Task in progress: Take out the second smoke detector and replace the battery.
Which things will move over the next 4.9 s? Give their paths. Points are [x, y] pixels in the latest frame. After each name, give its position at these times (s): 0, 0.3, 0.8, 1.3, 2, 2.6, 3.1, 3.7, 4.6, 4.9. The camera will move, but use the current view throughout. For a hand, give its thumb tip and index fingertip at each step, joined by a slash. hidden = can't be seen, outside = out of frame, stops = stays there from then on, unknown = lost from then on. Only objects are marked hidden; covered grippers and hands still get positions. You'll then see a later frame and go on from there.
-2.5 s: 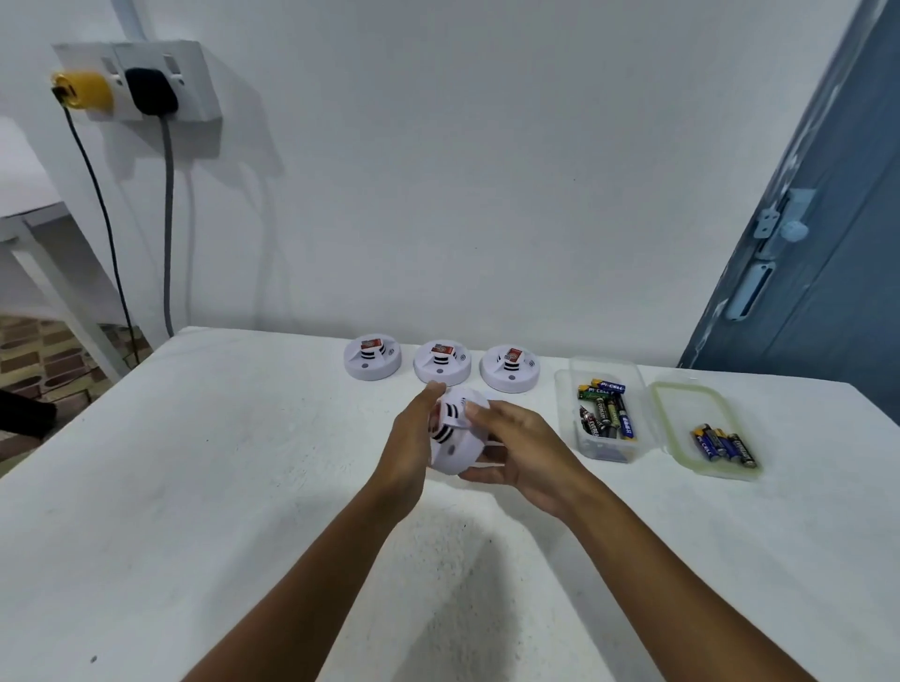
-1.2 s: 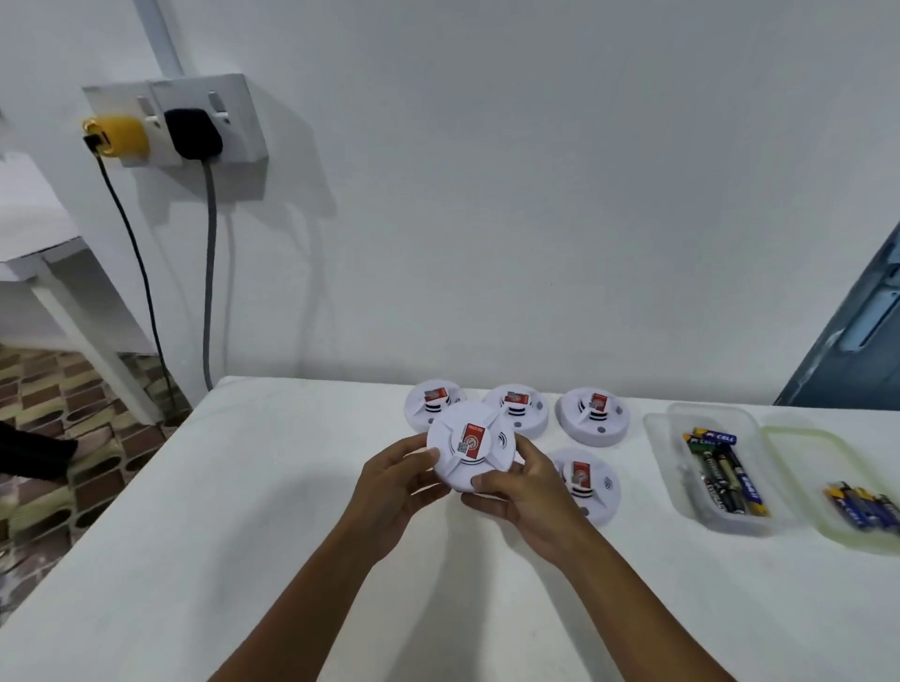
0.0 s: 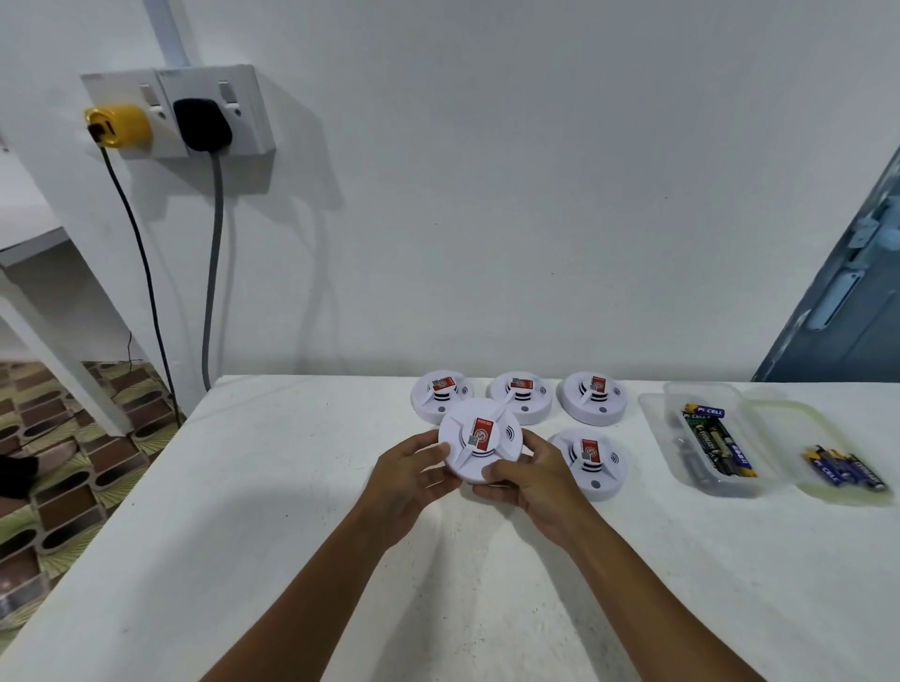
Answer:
white round smoke detector: [480, 439] [478, 436] [475, 436] [477, 438] [476, 443] [475, 445] [475, 445] [475, 448] [470, 452] [467, 454]
right hand: [479, 476]/[482, 437] [476, 473]/[480, 434] [505, 428]/[484, 436] [510, 432]/[486, 439] [509, 438]/[485, 446] [508, 439]/[484, 447] [508, 440]/[485, 448] [509, 442]/[485, 451] [466, 458]/[486, 406] [452, 484]/[464, 416]

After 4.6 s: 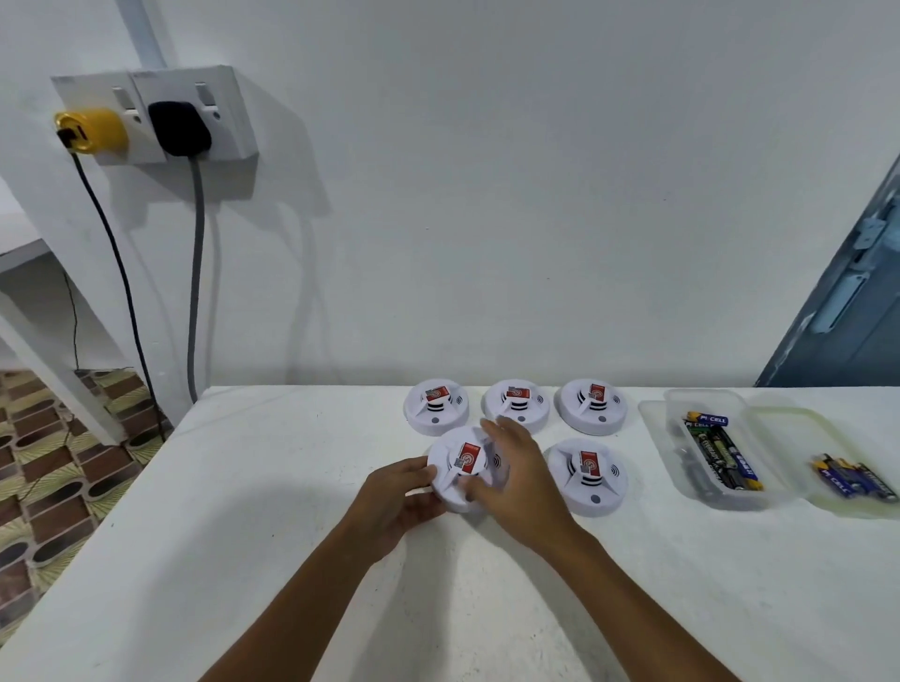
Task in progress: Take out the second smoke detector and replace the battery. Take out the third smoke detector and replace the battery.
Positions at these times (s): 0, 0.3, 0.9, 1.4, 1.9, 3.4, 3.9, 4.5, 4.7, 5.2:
white round smoke detector: [464, 467] [461, 468] [466, 466] [488, 470] [479, 476] stops
white round smoke detector: [436, 405] [436, 405] [436, 405] [436, 405] [455, 408] [443, 410] [449, 418] [436, 441] [440, 447] [515, 415]
white mounting plate: hidden hidden hidden hidden hidden [452, 406] [486, 411] [495, 571] [493, 578] [514, 578]
left hand: [436, 470]/[448, 463] [436, 467]/[444, 458] [447, 441]/[443, 424] [506, 498]/[507, 441] [476, 423]/[470, 387] [430, 376]/[475, 378] [433, 388]/[478, 390] [412, 416]/[449, 407] [419, 421]/[454, 412] [515, 392]/[538, 383]
right hand: [460, 474]/[481, 418] [445, 501]/[458, 429] [450, 479]/[470, 417] [554, 504]/[541, 441] [521, 460]/[521, 413] [447, 430]/[455, 374] [474, 440]/[495, 386] [508, 599]/[523, 560] [510, 606]/[507, 552] [584, 470]/[574, 430]

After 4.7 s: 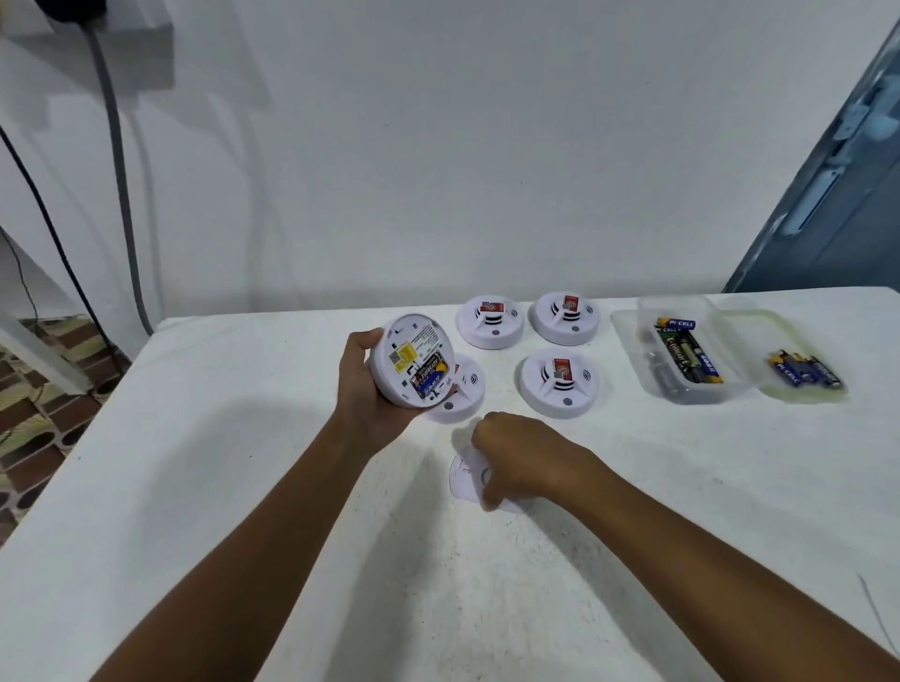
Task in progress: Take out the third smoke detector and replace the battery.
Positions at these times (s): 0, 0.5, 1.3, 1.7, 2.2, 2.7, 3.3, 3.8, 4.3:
white round smoke detector: [413, 361] [494, 323] [807, 312] [818, 317] [802, 324] [802, 311] [743, 304] [771, 303] [775, 303]
blue and yellow battery: [432, 380] [432, 380] [432, 380] [748, 339] [774, 339] [816, 328] [770, 368] [825, 364] [825, 364]
black battery: [425, 370] [425, 370] [425, 370] [425, 370] [425, 370] [425, 370] [425, 370] [711, 317] [744, 327]
left hand: [390, 334]/[426, 325] [487, 296]/[511, 290] [795, 283]/[827, 278] [818, 290]/[825, 285] [788, 299]/[820, 293] [790, 289]/[823, 282] [735, 279]/[762, 273] [771, 276]/[790, 271] [768, 279]/[807, 280]
right hand: [487, 500]/[484, 454] [557, 371]/[548, 335] [888, 308]/[870, 284] [861, 338]/[856, 317] [834, 342]/[847, 327] [843, 311]/[871, 311] [761, 340]/[760, 338] [798, 316]/[795, 292] [804, 313]/[786, 309]

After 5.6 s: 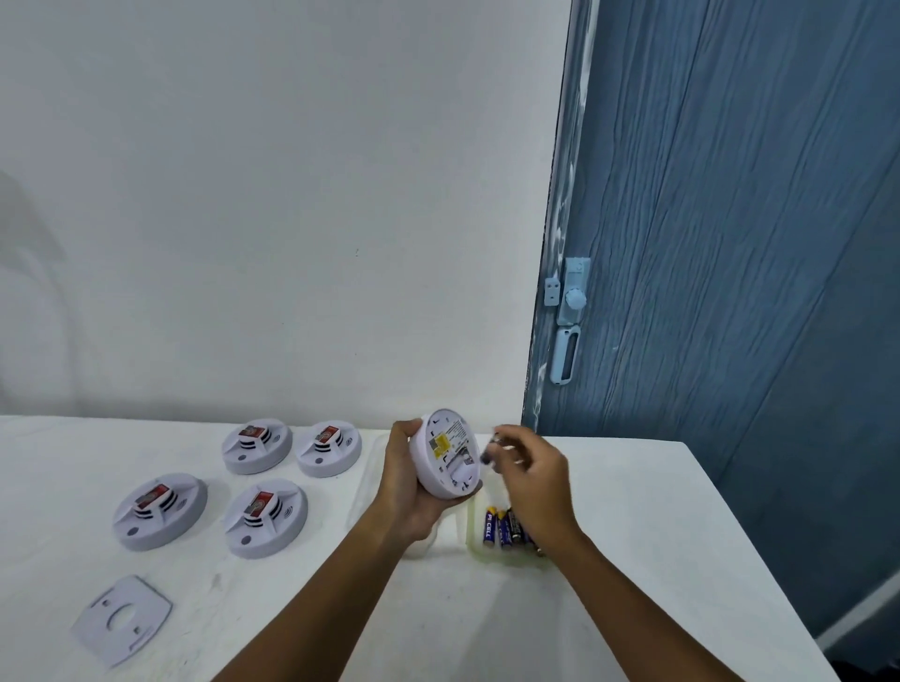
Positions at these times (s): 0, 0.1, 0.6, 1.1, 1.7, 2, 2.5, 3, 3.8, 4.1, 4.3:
white round smoke detector: [446, 453] [442, 456] [415, 459] [356, 453] [340, 436] [338, 428] [347, 421] [336, 409] [348, 428] [344, 428] [339, 426]
black battery: [491, 450] [508, 468] [498, 499] stops
blue and yellow battery: hidden hidden hidden [413, 465] [387, 431] [371, 411] [329, 420] [309, 414] [279, 418] stops
blue and yellow battery: hidden hidden hidden [423, 519] [423, 519] [423, 519] [423, 519] [423, 519] [415, 476] [411, 459] [409, 448]
left hand: [428, 422]/[463, 427] [424, 425]/[458, 429] [395, 429]/[432, 428] [333, 425]/[373, 420] [321, 407]/[359, 408] [318, 399]/[356, 401] [332, 392]/[369, 396] [316, 383]/[355, 383] [329, 399]/[366, 402] [327, 398]/[364, 401] [320, 398]/[357, 400]
right hand: [492, 447]/[493, 432] [508, 457]/[515, 446] [513, 482]/[503, 476] [435, 470]/[422, 467] [417, 466]/[406, 445] [391, 422]/[395, 395] [361, 420]/[372, 412] [385, 441]/[362, 412] [418, 506]/[416, 496] [419, 483]/[409, 485] [420, 445]/[408, 442]

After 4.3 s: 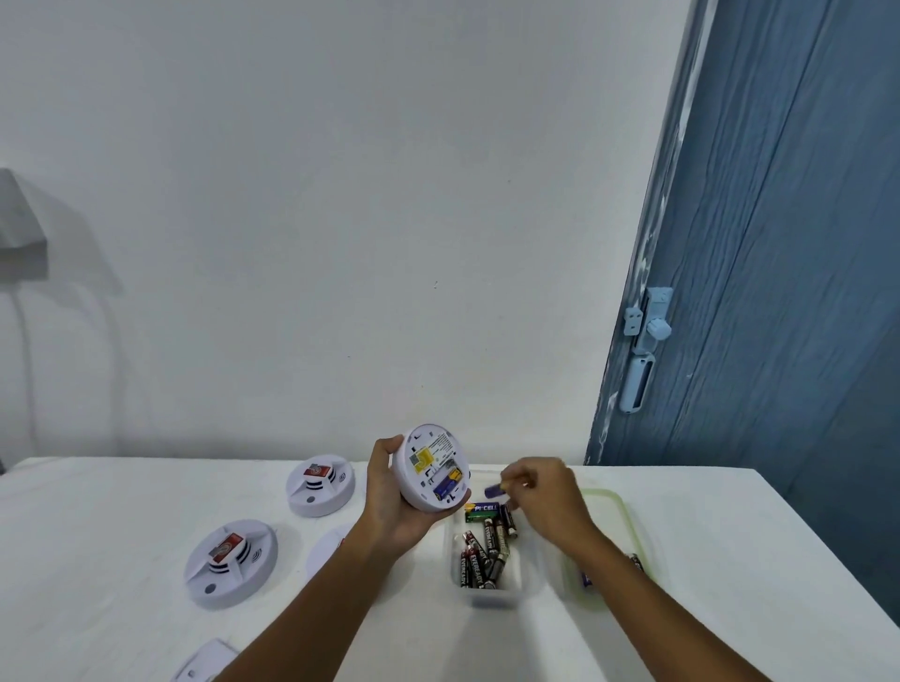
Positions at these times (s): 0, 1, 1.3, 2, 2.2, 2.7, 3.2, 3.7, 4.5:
white round smoke detector: [432, 467] [433, 465] [445, 463] [455, 463] [452, 465] [453, 477] [480, 495] [483, 511] [180, 570]
blue and yellow battery: [501, 488] [456, 482] [462, 479] [477, 476] [470, 482] [468, 497] [501, 513] [504, 531] [504, 531]
left hand: [413, 438]/[445, 438] [415, 438]/[453, 440] [424, 436]/[463, 436] [434, 436]/[473, 432] [430, 437]/[469, 434] [427, 447]/[467, 443] [448, 468]/[495, 463] [446, 482]/[495, 475] [146, 542]/[219, 525]
right hand: [512, 485]/[500, 481] [455, 491]/[454, 476] [443, 485]/[493, 435] [453, 483]/[494, 451] [456, 468]/[453, 455] [462, 472]/[448, 465] [481, 508]/[474, 484] [503, 499]/[478, 495] [261, 579]/[257, 572]

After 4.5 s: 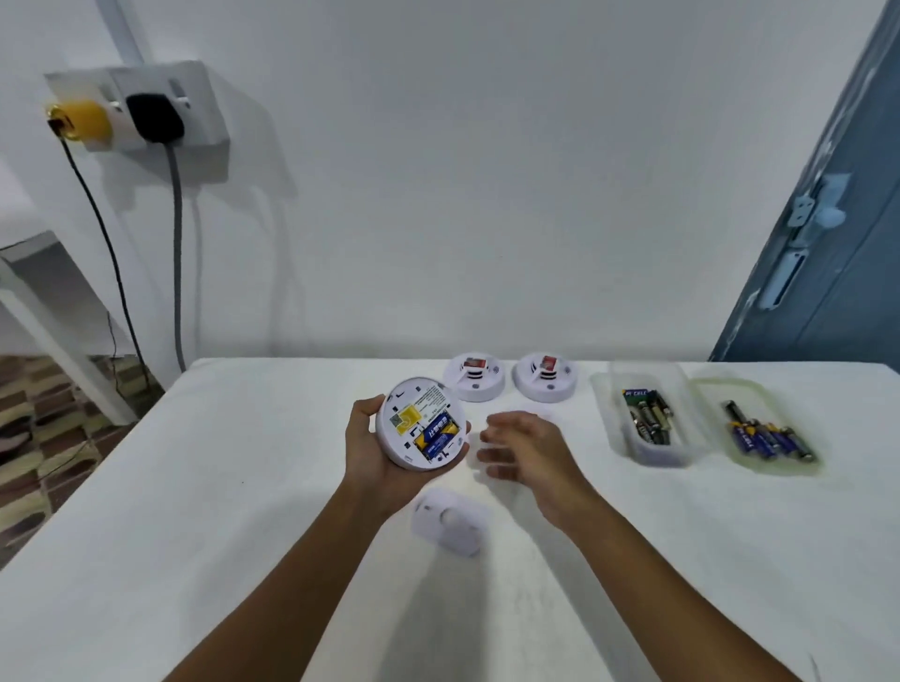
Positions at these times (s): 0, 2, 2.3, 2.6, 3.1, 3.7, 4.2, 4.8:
white round smoke detector: [422, 423] hidden hidden [382, 496] [380, 495] [411, 474] [429, 479] [430, 488]
white mounting plate: [451, 520] [373, 490] [377, 487] [379, 487] [382, 490] hidden hidden hidden
right hand: [489, 432]/[485, 427] [358, 516]/[372, 443] [361, 511]/[376, 439] [362, 510]/[383, 441] [364, 508]/[392, 443] [428, 475]/[415, 465] [425, 516]/[431, 463] [425, 527]/[436, 469]

